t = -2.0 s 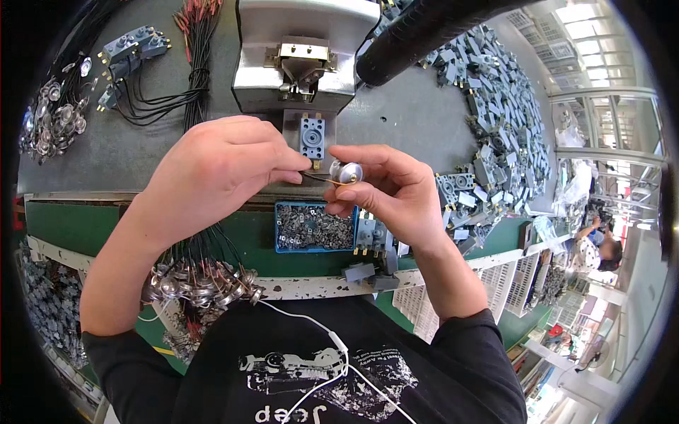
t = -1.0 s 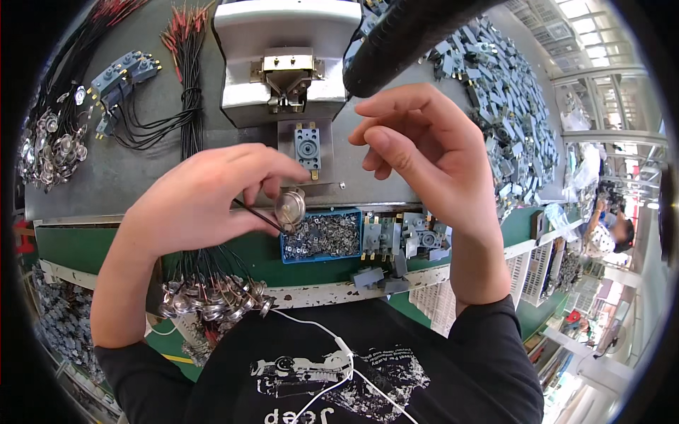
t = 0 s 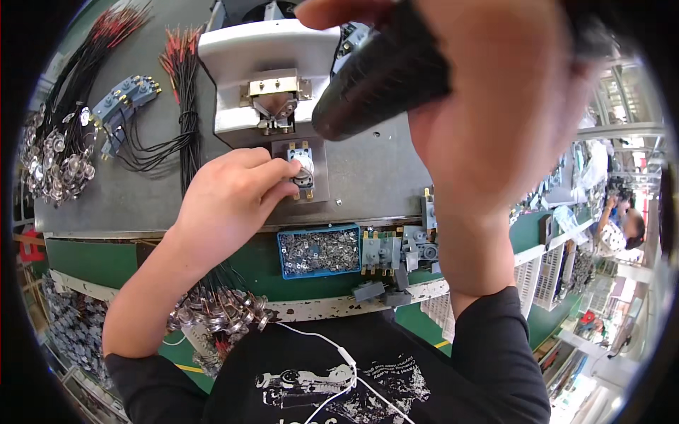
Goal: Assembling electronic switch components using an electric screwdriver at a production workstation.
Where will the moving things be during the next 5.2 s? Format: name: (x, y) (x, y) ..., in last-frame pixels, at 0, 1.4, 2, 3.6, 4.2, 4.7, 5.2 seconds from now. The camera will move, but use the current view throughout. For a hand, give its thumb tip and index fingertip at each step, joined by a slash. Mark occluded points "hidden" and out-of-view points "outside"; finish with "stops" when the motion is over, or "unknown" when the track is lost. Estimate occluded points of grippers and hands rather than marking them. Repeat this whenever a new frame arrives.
black electric screwdriver: (408, 58) (392, 21) (347, 20) (445, 49) outside outside (303, 47)
left hand: (288, 190)/(289, 172) (298, 191)/(290, 176) (296, 189)/(284, 178) (308, 268)/(311, 263) (312, 263)/(316, 256) (292, 243)/(309, 235) (291, 189)/(291, 183)
right hand: (478, 32)/outside (258, 39)/outside (226, 34)/outside outside outside (150, 33)/outside unknown

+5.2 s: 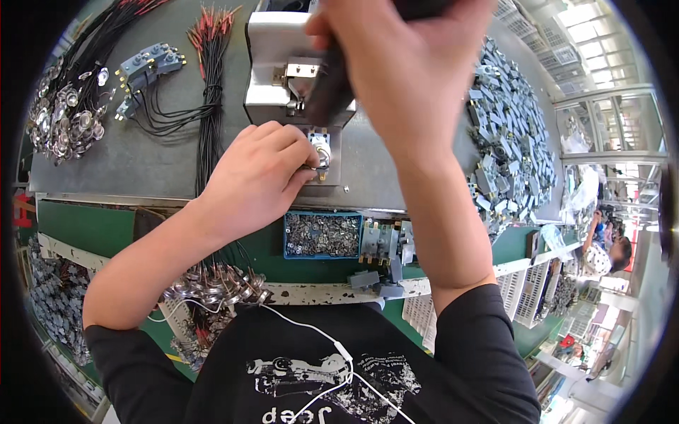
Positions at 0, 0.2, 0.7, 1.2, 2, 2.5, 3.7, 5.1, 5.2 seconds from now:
black electric screwdriver: (355, 42) (481, 79) (475, 91) (439, 71) (472, 98) hidden (470, 72) stops
blue-gray switch housing: (319, 152) (319, 152) (319, 152) (320, 158) (322, 170) (118, 70) stops
blue-gray switch housing: (425, 203) (425, 203) (425, 203) (425, 203) (425, 203) (427, 205) (315, 152) (322, 153) (322, 153)
round metal capsule with black lead: (320, 156) (320, 156) (320, 156) (319, 164) (317, 177) hidden hidden hidden hidden
round metal capsule with black lead: hidden hidden hidden hidden hidden hidden (324, 277) (354, 195) (350, 193)
left hand: (310, 170)/(311, 164) (315, 173)/(311, 163) (319, 173)/(316, 149) (319, 172)/(319, 141) (303, 194)/(321, 165) (99, 67)/(98, 46) (253, 214)/(259, 204) (274, 200)/(292, 192) (274, 198)/(292, 189)
right hand: outside (387, 26)/(424, 2) (348, 59)/(378, 30) (327, 81)/(339, 54) (440, 108)/(476, 74) (424, 217)/(421, 176) (314, 179)/(326, 132) (354, 196)/(333, 175) (353, 194)/(331, 174)

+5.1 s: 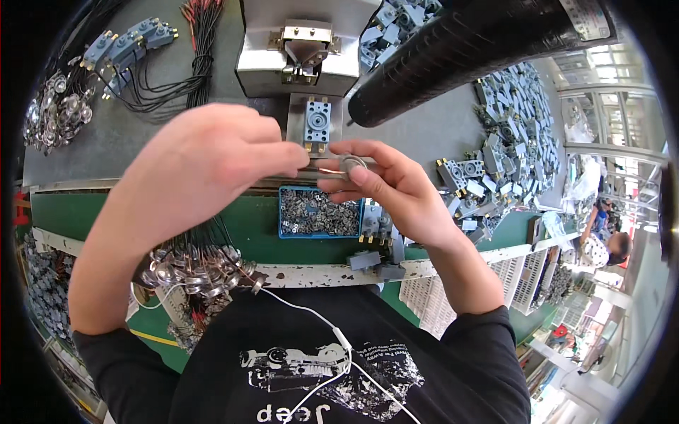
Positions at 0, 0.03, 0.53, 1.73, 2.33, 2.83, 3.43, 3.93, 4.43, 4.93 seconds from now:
black electric screwdriver: (483, 40) (483, 40) (483, 40) (483, 40) (483, 40) (483, 40) (483, 40) (488, 27) outside outside
round metal capsule with black lead: (352, 166) (348, 165) (345, 145) (336, 178) (335, 169) (304, 184) (322, 120) (320, 121) stops
left hand: (263, 173)/(284, 163) (263, 170)/(284, 160) (284, 183)/(296, 159) (284, 182)/(291, 170) (283, 174)/(304, 168) (282, 212)/(296, 209) (300, 142)/(307, 122) (299, 141)/(306, 124) (305, 144)/(305, 128) (306, 143)/(306, 127)
right hand: (353, 168)/(330, 145) (352, 166)/(327, 145) (352, 159)/(345, 137) (343, 201)/(323, 158) (346, 183)/(328, 147) (318, 203)/(304, 181) unknown

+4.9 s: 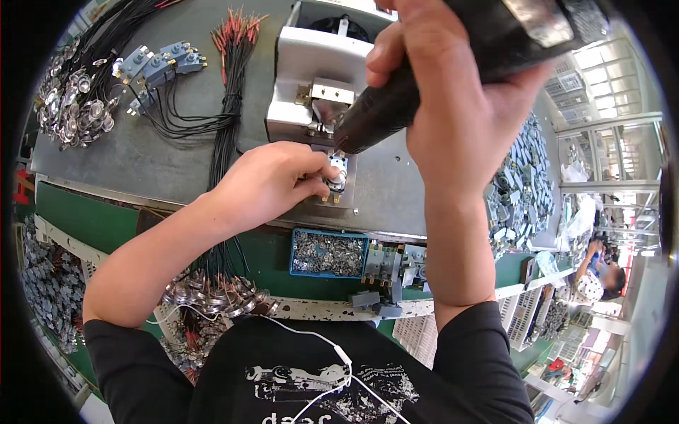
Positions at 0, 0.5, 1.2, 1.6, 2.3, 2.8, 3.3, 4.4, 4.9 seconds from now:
black electric screwdriver: (456, 58) (450, 69) (416, 75) (401, 92) (458, 119) (486, 58) (445, 50) (502, 151) (498, 143)
left hand: (325, 191)/(326, 176) (324, 192)/(326, 178) (322, 189)/(324, 175) (324, 192)/(327, 176) (317, 266)/(316, 264) (318, 265)/(320, 262) (314, 270)/(320, 265) (332, 196)/(325, 184) (334, 193)/(330, 174)
right hand: outside (376, 50)/(424, 23) (330, 60)/(423, 11) (355, 63)/(431, 31) (458, 88)/(516, 78) (431, 1)/(526, 8) (337, 13)/outside (405, 108)/(460, 80) (385, 116)/(421, 90)

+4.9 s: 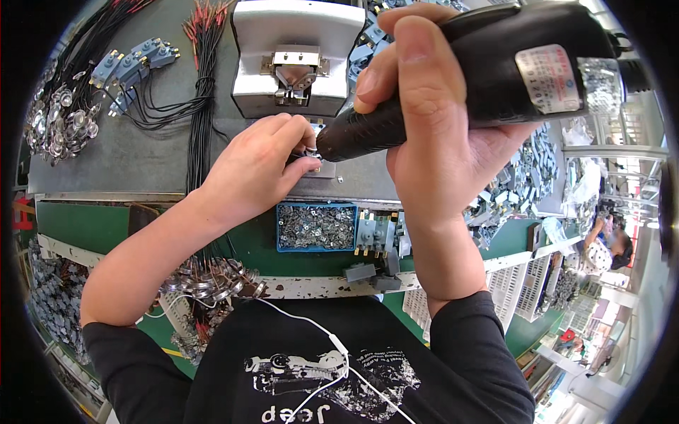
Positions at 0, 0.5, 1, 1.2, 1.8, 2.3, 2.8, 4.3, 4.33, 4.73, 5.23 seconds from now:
black electric screwdriver: (472, 79) (402, 49) (422, 65) (420, 50) (384, 54) stops
blue-gray switch housing: (314, 143) (313, 149) (311, 155) (311, 157) (152, 36) stops
round metal capsule with black lead: hidden hidden hidden hidden hidden hidden (271, 282) (348, 144) (347, 142) (314, 198) (327, 185)
left hand: (311, 163)/(303, 143) (309, 167)/(311, 133) (315, 165)/(315, 131) (308, 169)/(318, 134) (135, 72)/(130, 60) (196, 250)/(195, 237) (217, 257)/(216, 243) (275, 184)/(287, 168) (278, 186)/(288, 171) (266, 190)/(268, 181) (263, 182)/(282, 176)
right hand: (319, 59)/(357, 26) (276, 66)/(293, 26) (285, 10)/outside outside (414, 111)/(526, 65) (231, 248)/(228, 245) (262, 254)/(254, 246) (338, 168)/(342, 129) (341, 164)/(341, 130) (317, 191)/(300, 179) (320, 201)/(311, 162)

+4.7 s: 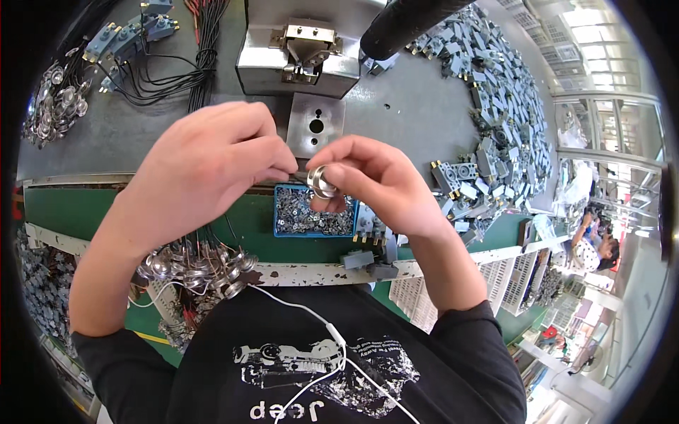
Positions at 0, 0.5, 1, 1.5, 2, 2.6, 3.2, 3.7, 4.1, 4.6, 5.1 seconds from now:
black electric screwdriver: (414, 19) (414, 19) (414, 19) (414, 19) (414, 19) (414, 19) (414, 19) (414, 19) (424, 18) outside outside
blue-gray switch housing: hidden hidden hidden hidden (493, 156) (331, 128) (318, 123) (325, 122) stops
round metal capsule with black lead: (323, 181) (337, 168) (304, 185) (310, 187) (305, 195) (297, 197) (306, 194) (318, 122) (320, 129) (320, 129) (327, 131)
left hand: (271, 170)/(275, 160) (268, 162)/(292, 155) (269, 210)/(282, 206) (276, 205)/(280, 188) (273, 212)/(300, 192) (269, 212)/(291, 197) (279, 216)/(302, 195) (297, 159)/(307, 133) (309, 146)/(306, 128) (317, 147)/(303, 131) (317, 152)/(306, 132)
right hand: (327, 174)/(307, 160) (330, 184)/(321, 143) (293, 194)/(290, 184) (311, 200)/(296, 186) (482, 160)/(493, 141) (321, 169)/(316, 81) (316, 152)/(315, 97) (379, 122)/(396, 64) outside unknown

